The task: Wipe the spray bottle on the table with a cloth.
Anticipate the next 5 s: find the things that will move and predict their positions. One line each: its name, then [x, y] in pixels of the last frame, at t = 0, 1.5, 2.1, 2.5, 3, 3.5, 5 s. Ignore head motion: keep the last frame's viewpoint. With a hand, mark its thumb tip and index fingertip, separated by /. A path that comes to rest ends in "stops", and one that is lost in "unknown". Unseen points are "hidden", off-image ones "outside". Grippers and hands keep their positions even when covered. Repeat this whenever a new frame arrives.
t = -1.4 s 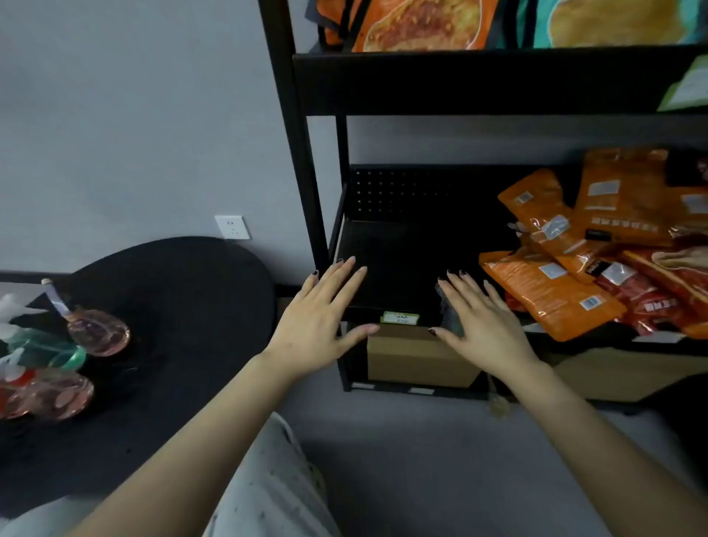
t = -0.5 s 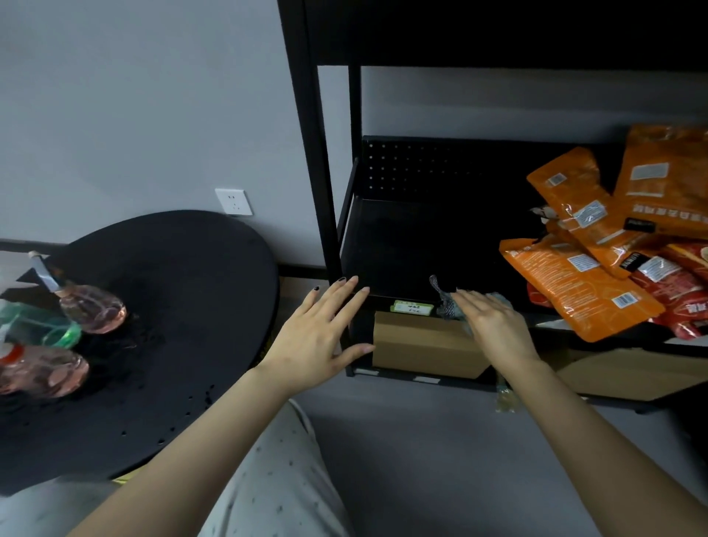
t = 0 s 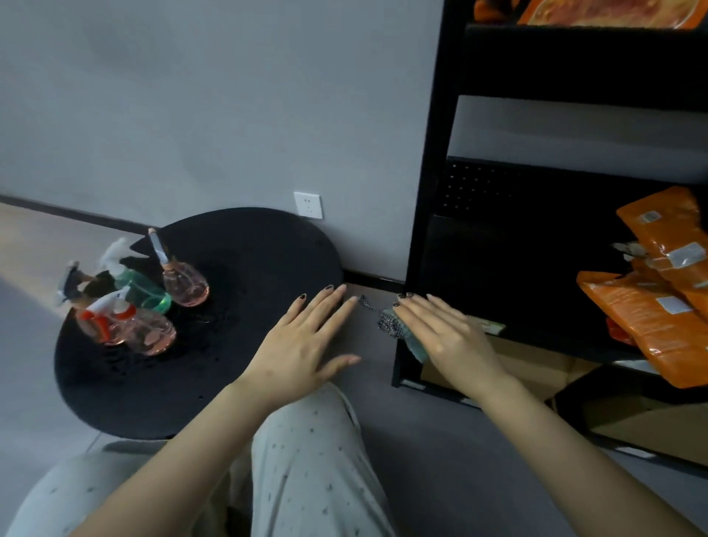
green cloth with mesh edge: [407, 330] [157, 326] [157, 325] [172, 303] [131, 329] [137, 344] [133, 342]
pink spray bottle with red and white trigger: [139, 327] [139, 327] [140, 325] [146, 333] [159, 342] [153, 338] [171, 352]
left hand: [359, 353]/[349, 298] [108, 311]/[90, 284] [118, 300]/[109, 293] [113, 293]/[109, 293] [109, 285]/[115, 297] [113, 291]/[112, 299] [130, 294]/[130, 301]
right hand: [425, 322]/[401, 304] [179, 326]/[150, 308] [176, 325]/[150, 308] [183, 297]/[170, 281] [140, 332]/[126, 318] [140, 358]/[123, 362] [141, 340]/[123, 327]

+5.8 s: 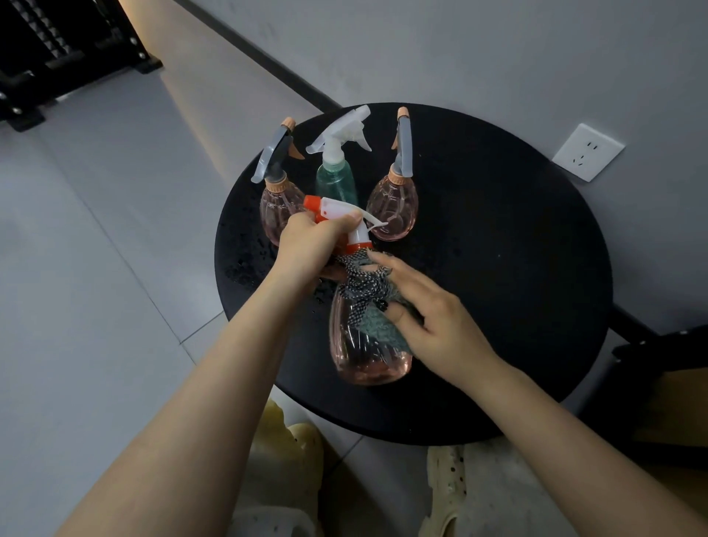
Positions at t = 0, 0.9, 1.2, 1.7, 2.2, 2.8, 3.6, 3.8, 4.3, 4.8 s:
green cloth with mesh edge: [375, 302] [372, 311] [363, 314] [364, 317] [373, 302] [372, 303] [367, 324] [371, 302] [415, 330] [417, 316]
pink spray bottle with red and white trigger: [364, 308] [362, 304] [357, 297] [357, 290] [358, 300] [358, 298] [341, 278] [351, 294] [362, 275] [378, 251]
left hand: [356, 214]/[353, 222] [352, 206]/[351, 214] [347, 205]/[347, 212] [346, 204]/[345, 212] [346, 205]/[346, 209] [345, 202]/[346, 208] [331, 197]/[328, 200] [340, 198]/[342, 204] [331, 174]/[325, 177] [383, 194]/[338, 194]
right hand: [382, 303]/[366, 256] [384, 317]/[357, 274] [379, 330]/[348, 291] [378, 333]/[345, 298] [383, 310]/[363, 262] [385, 312]/[361, 263] [376, 357]/[337, 323] [381, 311]/[358, 263] [401, 287]/[371, 300] [417, 274]/[386, 271]

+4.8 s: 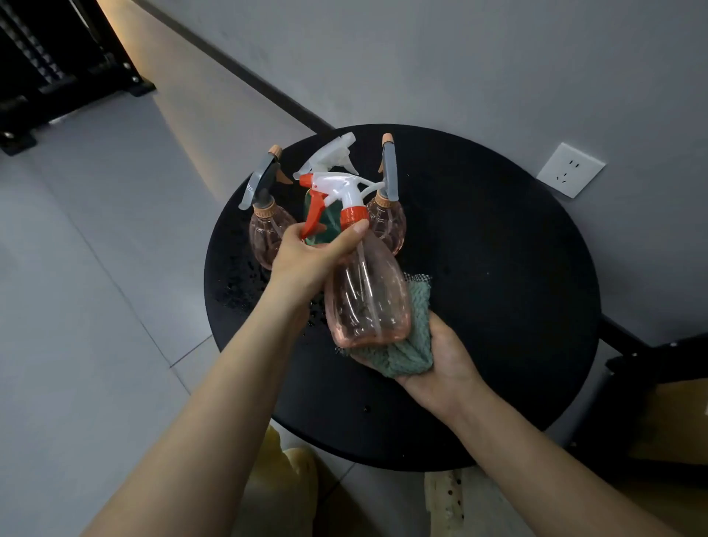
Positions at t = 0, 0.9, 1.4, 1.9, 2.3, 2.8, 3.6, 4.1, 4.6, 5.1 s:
green cloth with mesh edge: [405, 341] [389, 293] [347, 329] [380, 307] [370, 313] [362, 323] [355, 332] [374, 311] [351, 338] [369, 311]
pink spray bottle with red and white trigger: [364, 277] [352, 301] [342, 274] [363, 317] [353, 314] [352, 305] [343, 285] [361, 320] [341, 281] [359, 322]
left hand: [367, 222]/[324, 220] [377, 231]/[368, 246] [355, 230]/[349, 247] [375, 253]/[370, 263] [371, 248]/[361, 265] [363, 244]/[353, 258] [358, 245]/[346, 250] [373, 254]/[362, 258] [355, 243]/[347, 252] [377, 256]/[364, 262]
right hand: [405, 298]/[372, 297] [385, 289]/[379, 255] [353, 374]/[319, 337] [390, 308]/[371, 270] [382, 325]/[360, 285] [381, 337]/[356, 299] [358, 367]/[333, 356] [389, 314]/[372, 275] [359, 374]/[331, 355] [384, 319]/[367, 279]

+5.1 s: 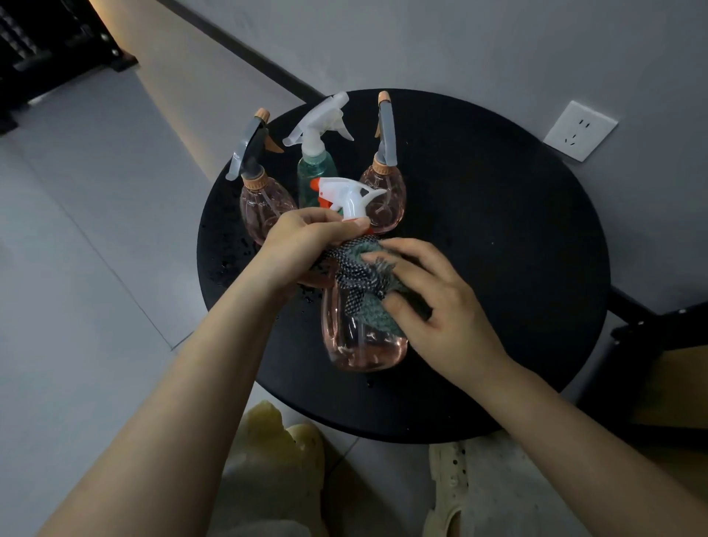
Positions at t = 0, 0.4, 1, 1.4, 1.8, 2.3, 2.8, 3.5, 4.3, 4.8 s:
green cloth with mesh edge: [368, 281] [346, 321] [369, 286] [357, 307] [360, 303] [359, 299] [362, 296] [354, 313] [418, 307] [414, 288]
pink spray bottle with red and white trigger: [358, 295] [342, 254] [358, 297] [350, 255] [352, 269] [349, 271] [355, 281] [339, 258] [365, 259] [359, 267]
left hand: [375, 223]/[362, 231] [355, 215]/[344, 222] [370, 224]/[357, 231] [367, 221]/[356, 233] [368, 218]/[358, 230] [362, 216]/[350, 227] [368, 218]/[356, 228] [355, 212]/[342, 224] [349, 190]/[347, 203] [360, 191]/[358, 195]
right hand: [384, 289]/[365, 248] [349, 356]/[321, 348] [384, 290]/[365, 249] [363, 334]/[335, 311] [372, 320]/[344, 291] [371, 322]/[343, 290] [375, 311]/[350, 279] [366, 349]/[335, 322] [409, 268]/[380, 275] [398, 264]/[376, 259]

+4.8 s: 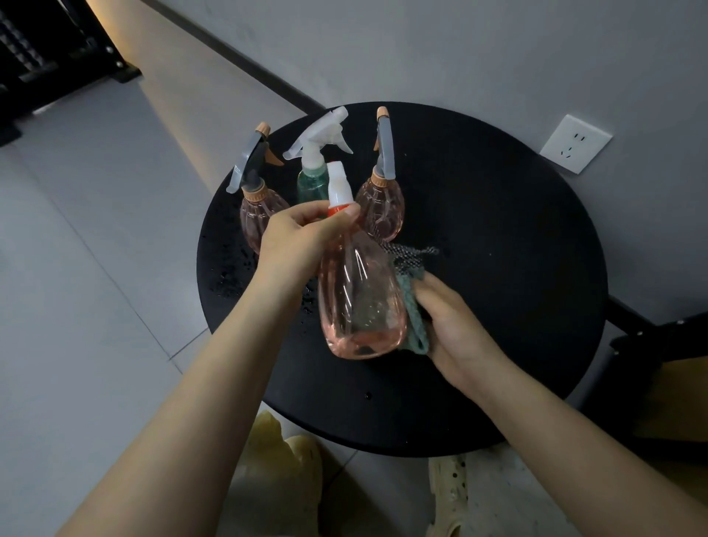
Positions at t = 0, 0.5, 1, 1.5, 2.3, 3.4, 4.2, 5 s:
green cloth with mesh edge: [413, 301] [355, 318] [371, 292] [350, 317] [361, 299] [382, 295] [381, 293] [351, 316]
pink spray bottle with red and white trigger: [357, 280] [328, 258] [362, 306] [331, 256] [350, 301] [347, 297] [352, 297] [345, 256]
left hand: [358, 206]/[357, 209] [334, 212]/[345, 217] [368, 232]/[379, 241] [339, 215]/[350, 225] [359, 225]/[369, 237] [346, 223]/[359, 229] [350, 226]/[361, 234] [349, 220]/[361, 235]
right hand: [396, 277]/[375, 272] [361, 352]/[331, 326] [388, 304]/[366, 256] [359, 359]/[329, 333] [379, 312]/[358, 268] [383, 295]/[369, 274] [385, 296]/[370, 261] [359, 353]/[328, 322]

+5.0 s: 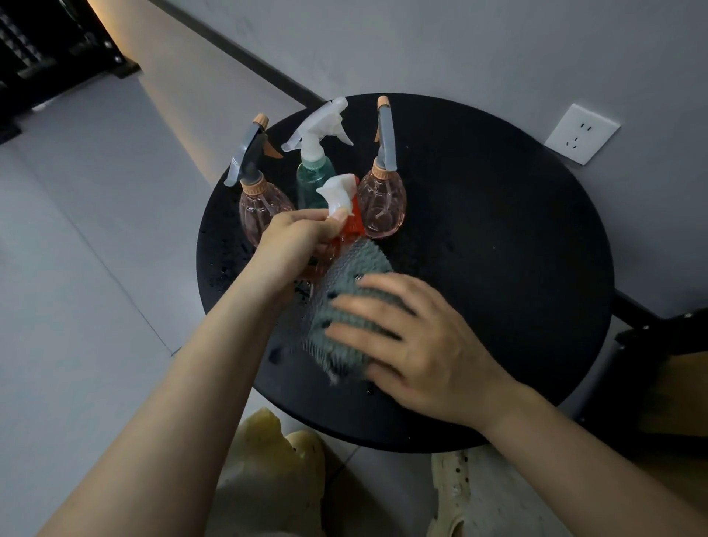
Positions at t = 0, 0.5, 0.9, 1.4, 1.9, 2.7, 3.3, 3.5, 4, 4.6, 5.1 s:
green cloth with mesh edge: [351, 310] [401, 325] [416, 306] [441, 309] [466, 278] [567, 250] [569, 254] [549, 248] [453, 232] [433, 218] [439, 207]
pink spray bottle with red and white trigger: [344, 249] [355, 264] [367, 278] [390, 276] [421, 257] [540, 222] [588, 211] [581, 209] stops
pink spray bottle with grey trigger: [382, 193] [382, 193] [382, 193] [382, 193] [382, 193] [382, 193] [382, 193] [382, 193] [382, 193] [431, 158] [443, 208]
left hand: [348, 213]/[361, 228] [328, 185]/[349, 200] [379, 211]/[385, 207] [416, 200]/[419, 194] [461, 198]/[450, 199] [586, 194]/[591, 176] [624, 191]/[619, 165] [562, 202]/[560, 173] [388, 203]/[360, 188] [394, 168]/[380, 159] [370, 187]/[372, 191]
right hand: [359, 348]/[328, 317] [399, 281]/[370, 284] [403, 275]/[383, 274] [417, 262]/[389, 277] [466, 269]/[448, 259] [566, 278]/[568, 245] [568, 282]/[567, 247] [546, 276]/[546, 242] [463, 271]/[452, 237] [442, 235]/[428, 204] [447, 214]/[439, 175]

